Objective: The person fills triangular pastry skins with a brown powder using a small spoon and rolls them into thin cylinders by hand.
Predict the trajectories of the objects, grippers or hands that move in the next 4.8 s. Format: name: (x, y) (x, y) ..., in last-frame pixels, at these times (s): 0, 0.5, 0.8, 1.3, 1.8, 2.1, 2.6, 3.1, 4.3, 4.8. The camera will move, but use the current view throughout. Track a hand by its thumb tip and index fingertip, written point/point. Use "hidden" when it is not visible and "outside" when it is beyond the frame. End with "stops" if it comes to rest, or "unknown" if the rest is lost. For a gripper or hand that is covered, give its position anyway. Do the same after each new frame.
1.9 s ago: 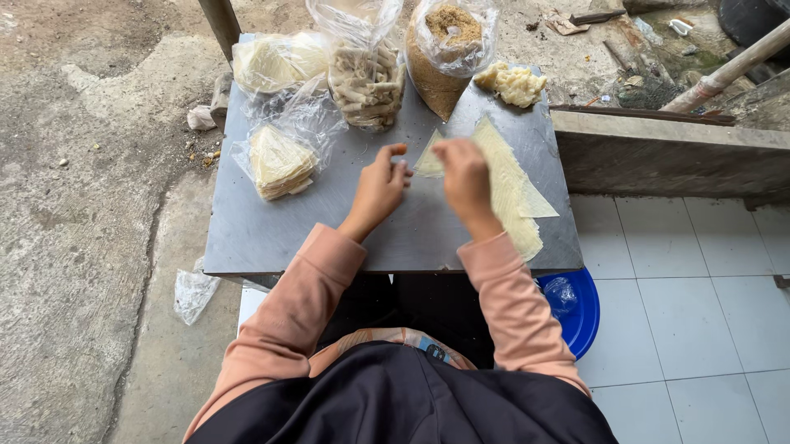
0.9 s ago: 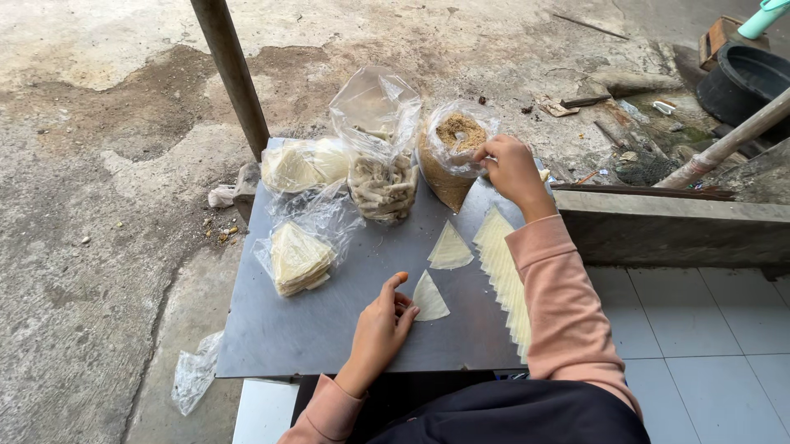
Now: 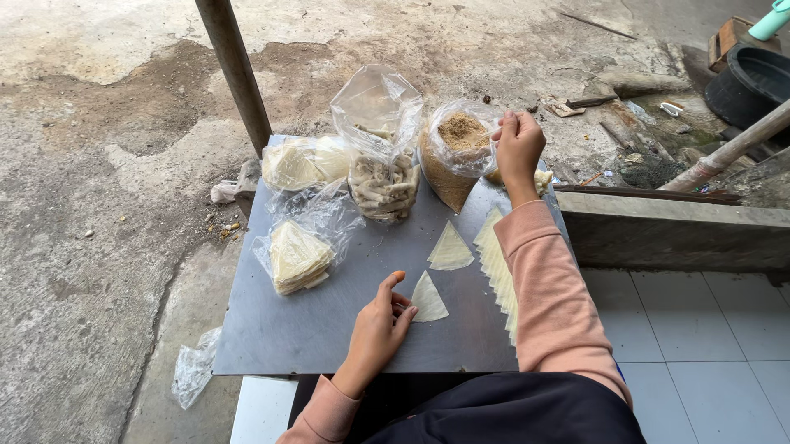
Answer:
small clear plastic spoon: (483, 133) (492, 130) (501, 136) (445, 291) (443, 298) (448, 301) (446, 300) (486, 190) (476, 142) (476, 142)
right hand: (507, 110)/(498, 124) (528, 116)/(513, 127) (545, 125)/(529, 134) (479, 271)/(467, 278) (469, 286)/(457, 288) (478, 290)/(465, 292) (473, 287)/(461, 290) (535, 193)/(519, 194) (439, 310)/(442, 304) (430, 305)/(434, 300)

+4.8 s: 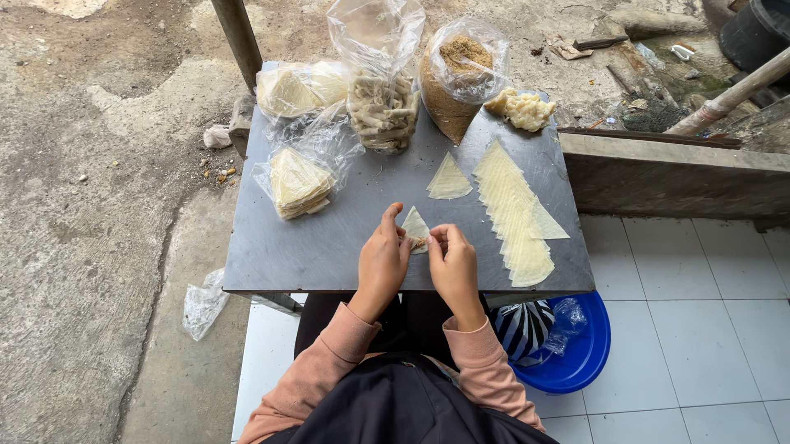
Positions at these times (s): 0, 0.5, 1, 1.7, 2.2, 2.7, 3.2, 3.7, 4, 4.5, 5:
triangular pastry skin: (415, 232) (415, 227) (416, 231) (411, 231) (412, 229) (413, 226) (413, 226) (413, 209) (418, 201) (418, 106) hidden
left hand: (410, 239)/(397, 206) (410, 239)/(396, 204) (411, 243)/(413, 218) (402, 244)/(414, 220) (409, 239)/(408, 222) (407, 235)/(408, 219) (407, 225)/(405, 209) (408, 203)/(389, 174) (408, 182)/(397, 159) (416, 122)/(408, 97) (426, 93)/(418, 64)
right hand: (429, 237)/(433, 233) (420, 247)/(417, 236) (415, 255)/(414, 242) (417, 235)/(416, 226) (419, 237)/(420, 237) (416, 232)/(421, 229) (417, 226)/(423, 224) (417, 202)/(430, 194) (427, 167)/(438, 168) (490, 153)/(490, 158) (503, 84)/(517, 77)

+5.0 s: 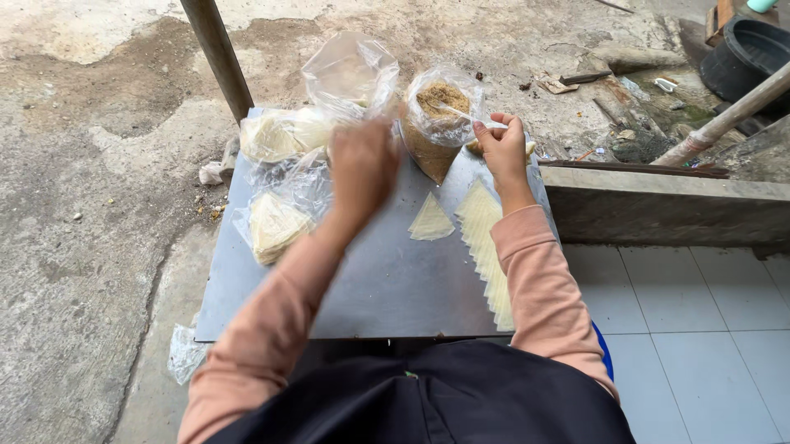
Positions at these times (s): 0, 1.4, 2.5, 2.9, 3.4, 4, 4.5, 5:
small clear plastic spoon: (464, 115) (467, 105) (442, 222) (468, 214) (456, 105) stops
left hand: (398, 138)/(388, 113) (416, 231)/(402, 196) (411, 224)/(401, 191) (412, 218)/(402, 191) (416, 224)/(407, 191) (418, 227)/(409, 192) stops
right hand: (477, 123)/(491, 116) (499, 100)/(486, 99) (467, 220)/(455, 219) (487, 204)/(476, 204) (472, 100)/(476, 88) (442, 229)/(448, 226) (437, 223)/(441, 216) (427, 228)/(422, 222)

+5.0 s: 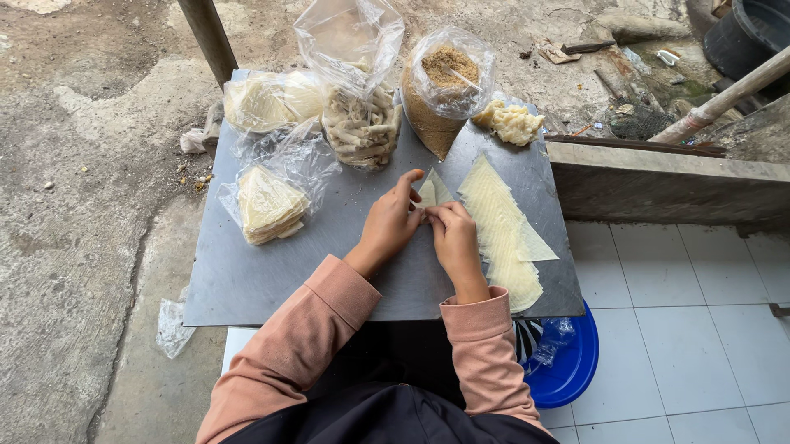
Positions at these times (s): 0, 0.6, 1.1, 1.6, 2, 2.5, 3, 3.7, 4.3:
triangular pastry skin: (432, 196) (431, 192) (431, 193) (424, 244) (421, 250) (420, 249) (420, 263) (423, 239) hidden
left hand: (421, 213)/(421, 175) (423, 212)/(423, 186) (420, 210)/(426, 190) (413, 251)/(419, 234) (413, 257)/(413, 231) (409, 248)/(410, 224) (414, 265)/(407, 241) (423, 229)/(424, 200) (410, 52)/outside
right hand: (432, 215)/(427, 208) (428, 208)/(427, 205) (430, 211)/(430, 207) (424, 253)/(425, 251) (422, 254)/(424, 250) (421, 248)/(427, 243) (423, 262)/(432, 257) (467, 229)/(470, 231) (487, 256)/(486, 255)

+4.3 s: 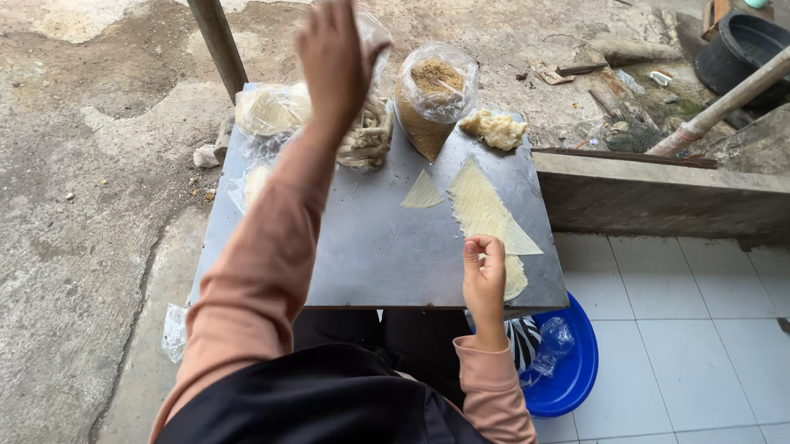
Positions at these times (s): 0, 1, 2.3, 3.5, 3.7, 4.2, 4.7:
small clear plastic spoon: (451, 88) (444, 69) (476, 150) (458, 183) (477, 134) (462, 81) (462, 81)
left hand: (391, 55)/(357, 8) (413, 193)/(406, 158) (409, 194)/(401, 159) (406, 185)/(399, 157) (402, 189)/(400, 157) (416, 189)/(409, 152) (416, 190)/(408, 153)
right hand: (466, 239)/(466, 239) (449, 64)/(449, 61) (507, 130)/(496, 139) (485, 163)/(477, 170) (509, 121)/(499, 126) (460, 145)/(463, 139) (441, 194)/(445, 192)

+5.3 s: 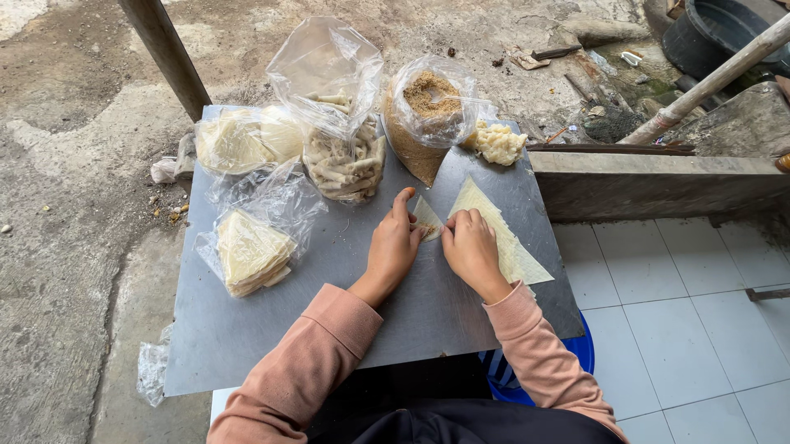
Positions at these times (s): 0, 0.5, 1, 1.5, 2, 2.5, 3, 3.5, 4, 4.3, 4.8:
triangular pastry skin: (426, 221) (424, 219) (425, 215) (423, 215) (420, 217) (423, 225) (421, 219) (421, 216) (422, 212) (422, 201) (425, 205)
left hand: (419, 228)/(408, 190) (419, 229)/(408, 189) (423, 234)/(419, 194) (419, 230)/(420, 208) (418, 227)/(409, 207) (419, 231)/(421, 215) (423, 223)/(415, 203) (418, 216)/(412, 198) (410, 208)/(412, 189) (407, 209)/(415, 182) (407, 202)/(414, 176)
right hand: (445, 228)/(452, 225) (438, 229)/(441, 222) (436, 234)/(428, 229) (428, 227)/(429, 224) (422, 228)/(431, 224) (428, 236)/(431, 229) (426, 223)/(431, 219) (425, 215)/(432, 213) (430, 212)/(427, 209) (438, 216)/(423, 198) (448, 219)/(421, 199)

